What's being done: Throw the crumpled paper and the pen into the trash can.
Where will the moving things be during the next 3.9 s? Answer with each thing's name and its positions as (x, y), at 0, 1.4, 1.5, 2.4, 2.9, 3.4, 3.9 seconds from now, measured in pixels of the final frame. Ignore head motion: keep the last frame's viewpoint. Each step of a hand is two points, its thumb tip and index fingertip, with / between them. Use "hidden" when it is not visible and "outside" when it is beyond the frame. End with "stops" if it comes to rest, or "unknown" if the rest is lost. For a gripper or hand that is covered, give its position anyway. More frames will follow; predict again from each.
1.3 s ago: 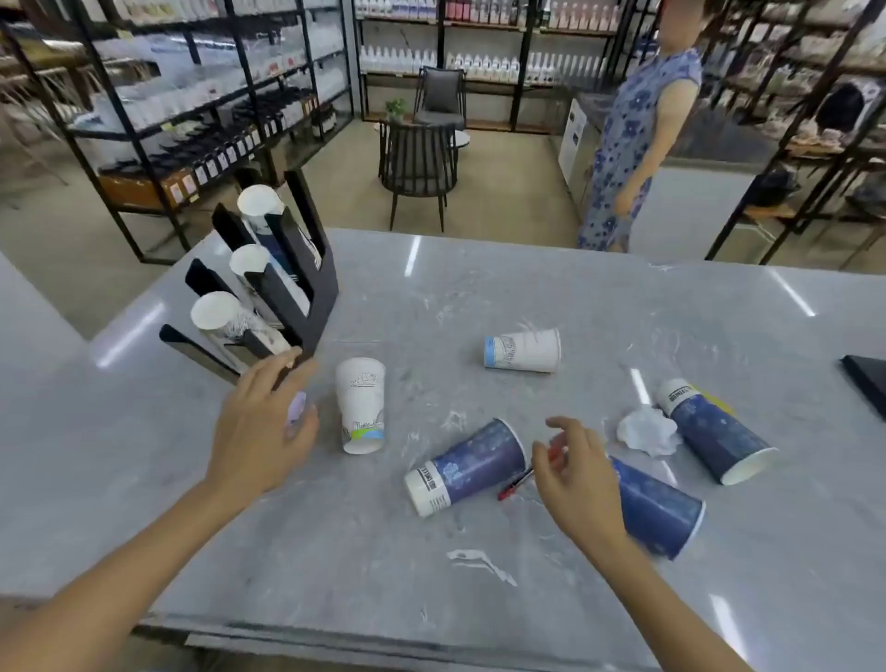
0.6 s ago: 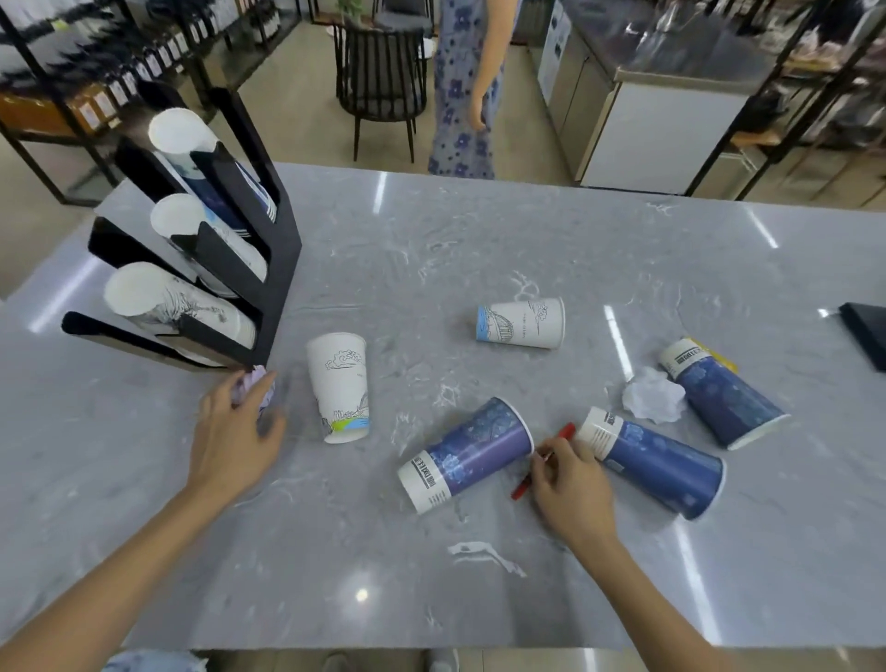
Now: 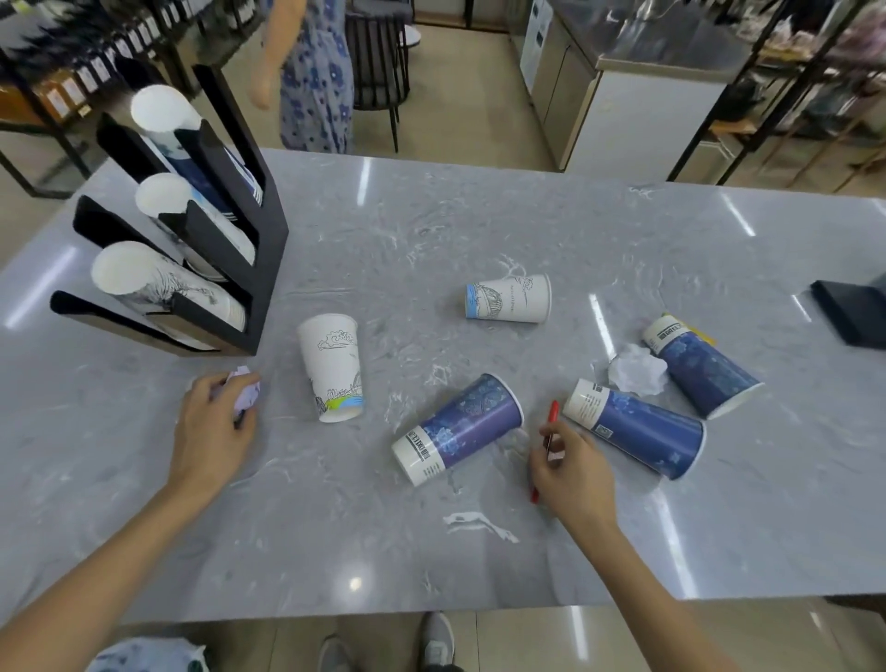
crumpled lilac paper: (244, 391) outside outside outside outside outside outside
red pen: (545, 448) (188, 582) (121, 629) outside outside outside outside
left hand: (245, 417)/(255, 382) outside outside outside outside outside outside
right hand: (537, 449)/(541, 434) (209, 595)/(152, 574) (145, 641)/(74, 628) outside outside outside outside

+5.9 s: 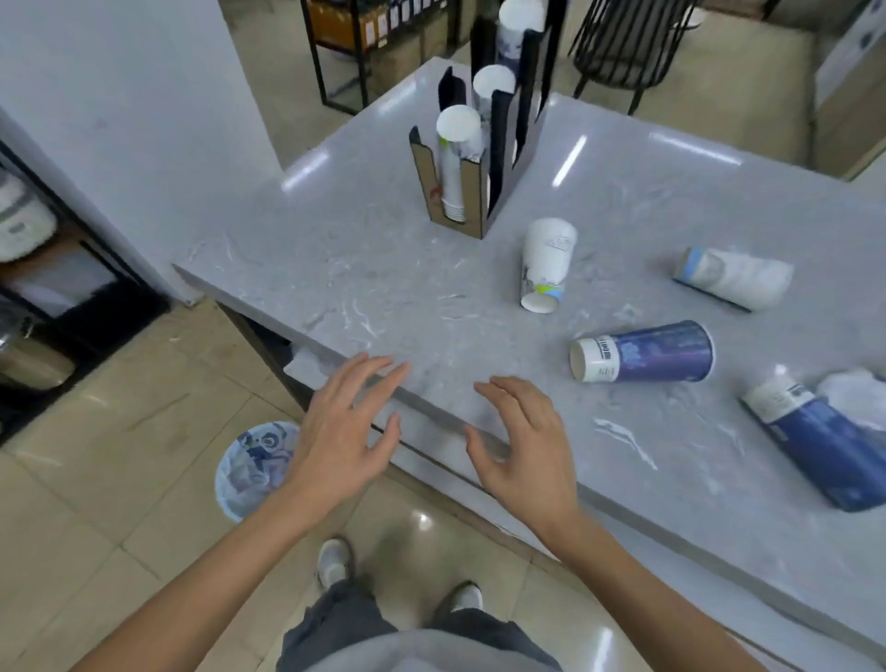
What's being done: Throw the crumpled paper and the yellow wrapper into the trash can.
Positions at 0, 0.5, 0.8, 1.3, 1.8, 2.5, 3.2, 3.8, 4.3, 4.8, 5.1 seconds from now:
crumpled white paper: (856, 396) (856, 396) (856, 396) (856, 396) (856, 396) (872, 394) (865, 352) (802, 345) (653, 378) (444, 438) (338, 458)
yellow wrapper: hidden hidden outside outside outside outside outside outside (795, 361) (559, 402) (427, 413)
left hand: (394, 414)/(401, 367) (568, 329)/(586, 295) (674, 291)/(722, 250) (841, 320)/outside outside (871, 406)/outside (865, 367)/outside (812, 370)/(817, 330) (662, 404)/(670, 360) (454, 456)/(446, 423) (346, 470)/(332, 442)
right hand: (473, 430)/(481, 390) (637, 371)/(659, 340) (734, 345)/(761, 317) outside outside outside outside outside (785, 372)/(805, 319) (556, 417)/(550, 366) (430, 427)/(410, 384)

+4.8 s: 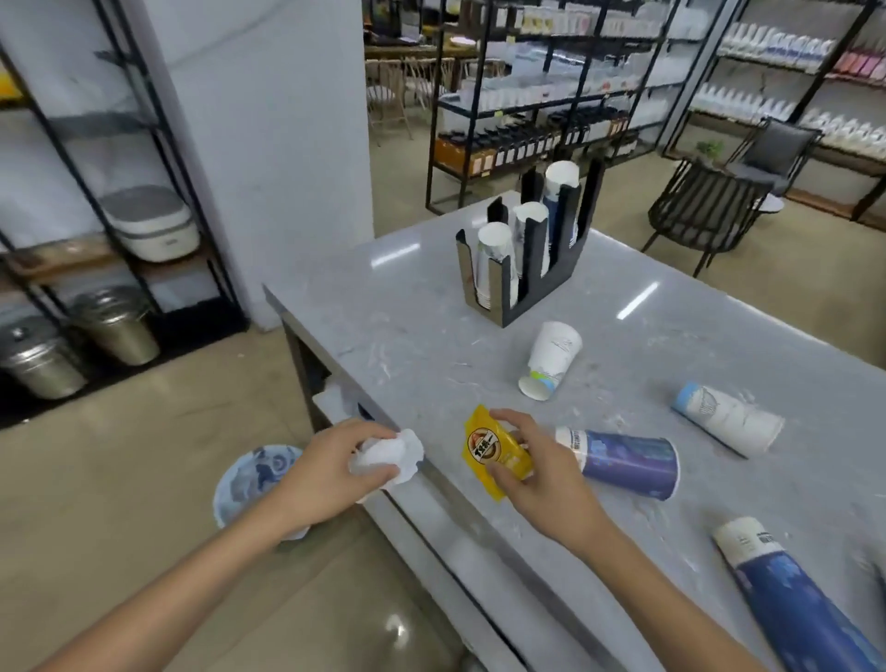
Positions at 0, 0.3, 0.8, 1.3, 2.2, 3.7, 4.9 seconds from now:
crumpled white paper: (393, 456) (308, 453) (241, 430) (202, 458) (186, 476) (252, 477) hidden
yellow wrapper: (493, 450) (393, 438) (302, 416) (281, 457) (248, 482) (284, 503) (284, 503)
left hand: (395, 470)/(397, 440) (310, 462)/(309, 437) (242, 435)/(238, 421) (204, 465)/(202, 453) (184, 475)/(182, 473) (230, 495)/(234, 477) (190, 478)/(215, 444)
right hand: (488, 463)/(490, 416) (386, 446)/(382, 406) (294, 409)/(290, 381) (276, 446)/(271, 427) (233, 466)/(236, 457) (258, 477)/(263, 468) (233, 464)/(259, 444)

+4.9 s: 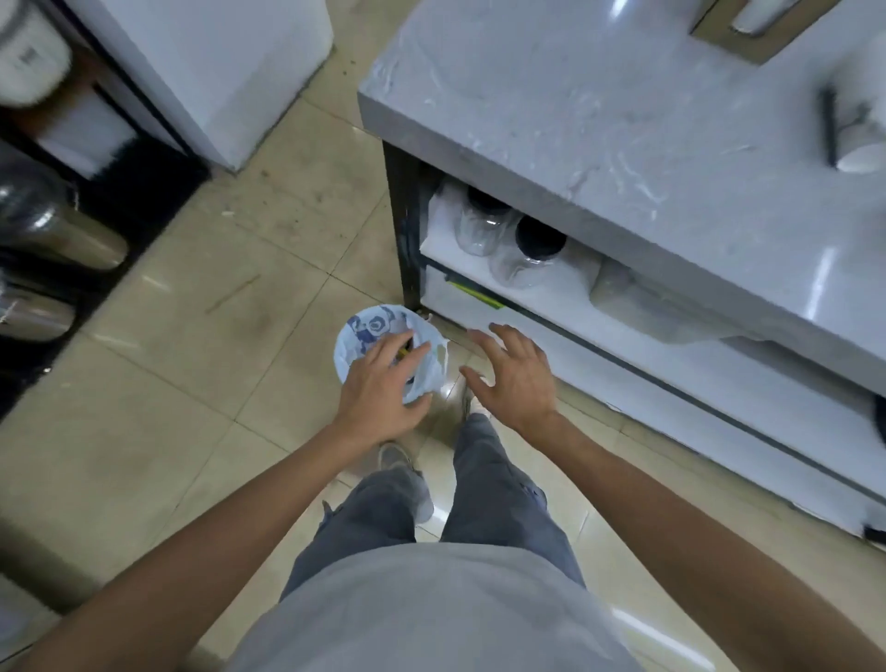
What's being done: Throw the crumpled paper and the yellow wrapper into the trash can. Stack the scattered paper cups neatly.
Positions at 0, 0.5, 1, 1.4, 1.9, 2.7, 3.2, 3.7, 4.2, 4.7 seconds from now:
white paper cup with green and blue print: (861, 114) (861, 114) (861, 114) (861, 114) (861, 114) (871, 110) outside outside outside outside
left hand: (427, 400)/(422, 352) (570, 361)/(585, 299) (824, 280)/(852, 202) outside outside outside/(877, 88) outside outside outside outside
right hand: (466, 369)/(475, 335) (644, 341)/(670, 305) outside outside outside outside outside outside outside outside

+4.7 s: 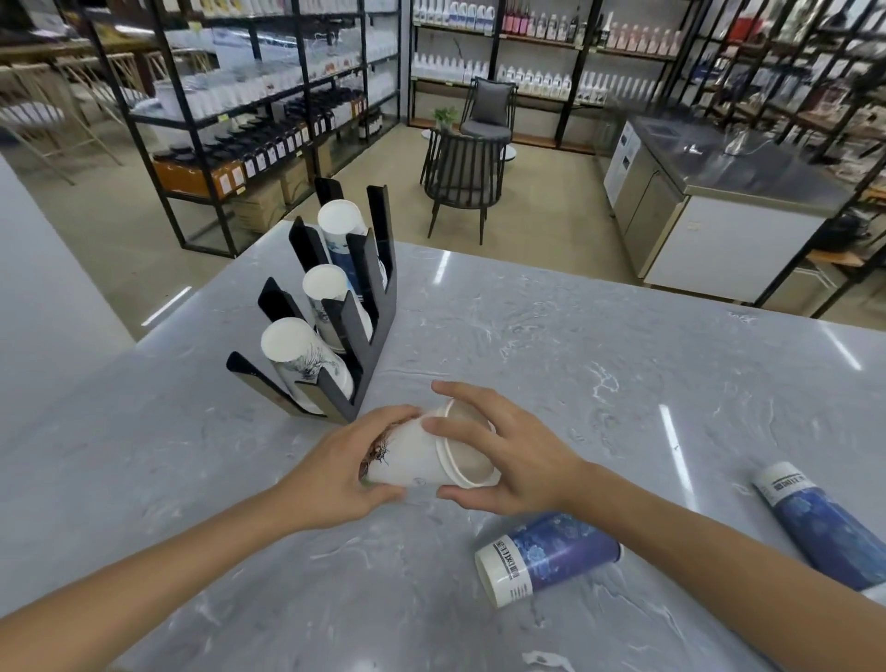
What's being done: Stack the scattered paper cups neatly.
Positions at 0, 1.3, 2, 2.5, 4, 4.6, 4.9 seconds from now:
white paper cup with green and blue print: (406, 452) (335, 511) (333, 499) stops
white paper cup with blue base: (465, 446) (334, 478) stops
tall blue paper cup: (547, 556) (547, 556) (547, 556) (558, 550) (666, 538) (616, 528) (553, 525)
tall blue paper cup: (749, 605) (749, 605) (749, 605) (744, 592) (721, 548) (663, 521) (586, 491)
left hand: (408, 493)/(421, 412) (317, 525)/(308, 414) (557, 503)/(553, 433) (575, 591)/(563, 501) (652, 569)/(675, 488) (630, 568)/(633, 474) (571, 560)/(550, 471)
right hand: (439, 482)/(425, 414) (336, 515)/(310, 466) (624, 502)/(615, 440) (754, 619)/(749, 538) (725, 601)/(706, 494) (667, 571)/(646, 473) (603, 556)/(576, 473)

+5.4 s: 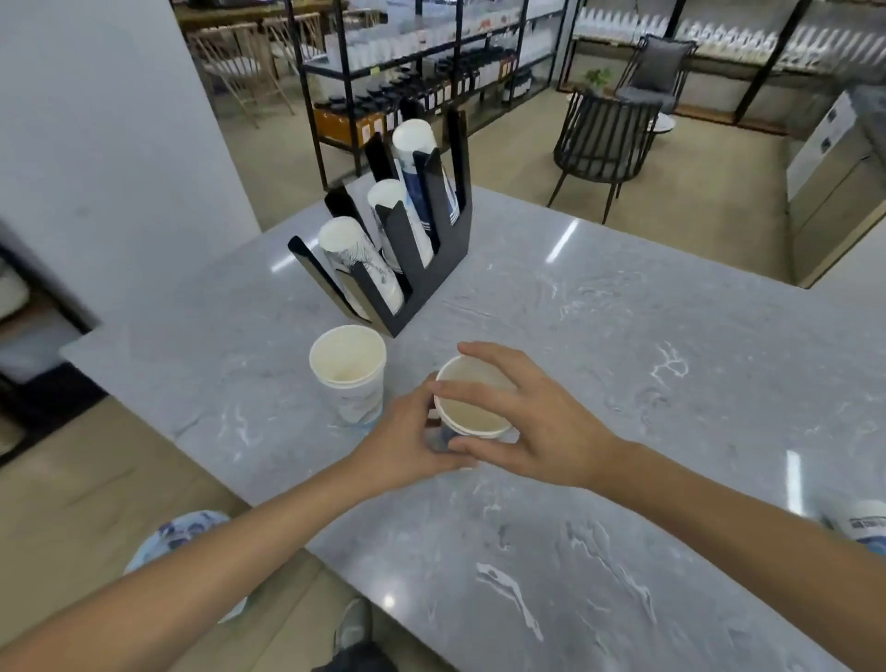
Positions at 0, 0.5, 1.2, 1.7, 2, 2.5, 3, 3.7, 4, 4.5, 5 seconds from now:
tall blue paper cup: (457, 430) (434, 433) (437, 434) (450, 428) (450, 428) (493, 428) (522, 431) (677, 463) (689, 474) (664, 415) (650, 416)
tall blue paper cup: (473, 396) (448, 399) (448, 400) (451, 394) (451, 394) (499, 405) (529, 414) (689, 462) (698, 476) (707, 449) (683, 443)
tall blue paper cup: (861, 527) (861, 527) (861, 527) (861, 527) (861, 527) (861, 527) (861, 527) outside outside (869, 546) (760, 471)
left hand: (486, 459)/(468, 384) (461, 461)/(443, 395) (460, 458)/(443, 397) (469, 439)/(441, 329) (508, 444)/(506, 334) (555, 473)/(549, 376) (573, 484)/(559, 374) (718, 525)/(748, 439) (726, 533)/(760, 453) (748, 503)/(784, 458) (746, 509)/(785, 406)
right hand: (457, 443)/(442, 388) (430, 438)/(414, 390) (428, 430)/(409, 388) (455, 427)/(438, 368) (534, 428)/(521, 366) (622, 461)/(611, 397) (670, 475)/(670, 408) (875, 613)/outside outside outside (736, 514)/(779, 394)

